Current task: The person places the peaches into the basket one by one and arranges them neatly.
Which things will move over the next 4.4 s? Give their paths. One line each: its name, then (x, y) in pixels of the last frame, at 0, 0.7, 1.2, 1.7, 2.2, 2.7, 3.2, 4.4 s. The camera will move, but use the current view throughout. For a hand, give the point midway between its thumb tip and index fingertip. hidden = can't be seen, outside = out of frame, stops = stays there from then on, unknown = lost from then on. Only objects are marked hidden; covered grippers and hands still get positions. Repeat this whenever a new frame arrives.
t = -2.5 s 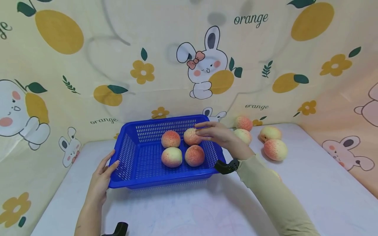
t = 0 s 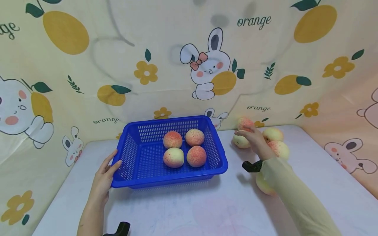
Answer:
yellow and red peach: (241, 140) (238, 138) (232, 128) (216, 122) (204, 122) (192, 130) (187, 136) (179, 155)
right hand: (243, 130) (241, 132) (236, 121) (222, 115) (208, 116) (195, 124) (188, 130) (186, 142)

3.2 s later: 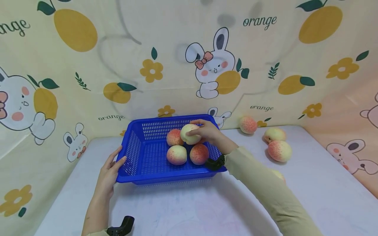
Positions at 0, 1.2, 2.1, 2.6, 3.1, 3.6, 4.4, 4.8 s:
yellow and red peach: (191, 134) (182, 153) stops
right hand: (192, 129) (189, 140) (201, 133) (213, 130) (231, 128) (251, 129) (275, 131) (285, 134)

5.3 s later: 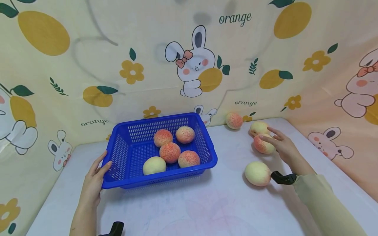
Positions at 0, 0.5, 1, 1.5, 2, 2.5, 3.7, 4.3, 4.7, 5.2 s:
red and yellow speckled peach: (265, 144) (264, 143) (265, 144) (264, 140) (257, 132) (240, 127) (196, 127) (185, 136) (185, 139) (182, 143)
right hand: (268, 132) (268, 137) (268, 138) (267, 133) (260, 124) (243, 120) (200, 121) (186, 131) (186, 136) (186, 137)

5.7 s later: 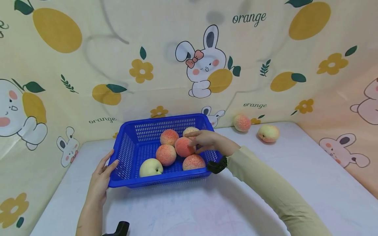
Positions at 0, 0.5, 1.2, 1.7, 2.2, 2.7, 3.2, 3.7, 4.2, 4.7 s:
right hand: (191, 140) (197, 137) (216, 123) (230, 113) (241, 113) (248, 114) (249, 116) (249, 117) (246, 119) (244, 120)

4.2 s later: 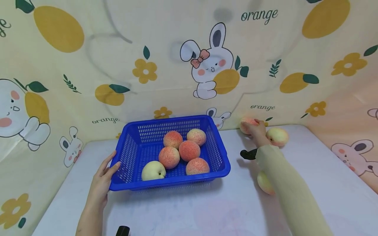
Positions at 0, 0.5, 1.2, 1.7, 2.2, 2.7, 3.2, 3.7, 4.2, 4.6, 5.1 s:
pink and yellow speckled peach: (248, 125) (245, 126) (240, 123) (231, 121) (224, 121) (216, 123) (207, 129) (196, 140) (186, 151) (180, 161) (176, 167)
right hand: (253, 121) (251, 122) (246, 117) (237, 116) (230, 115) (220, 117) (210, 123) (197, 136) (186, 148) (180, 158) (179, 162)

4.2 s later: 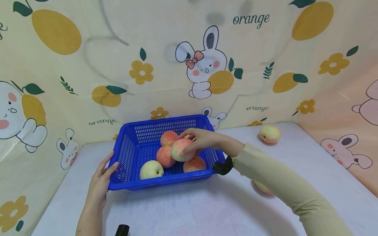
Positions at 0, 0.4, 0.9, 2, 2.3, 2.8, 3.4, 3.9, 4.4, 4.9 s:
pink and yellow speckled peach: (183, 149) (177, 159) (173, 165) (170, 168) stops
right hand: (183, 147) (177, 156) (176, 160) (175, 155) (177, 152) (190, 147) (209, 145) (227, 145) (243, 149) (255, 153)

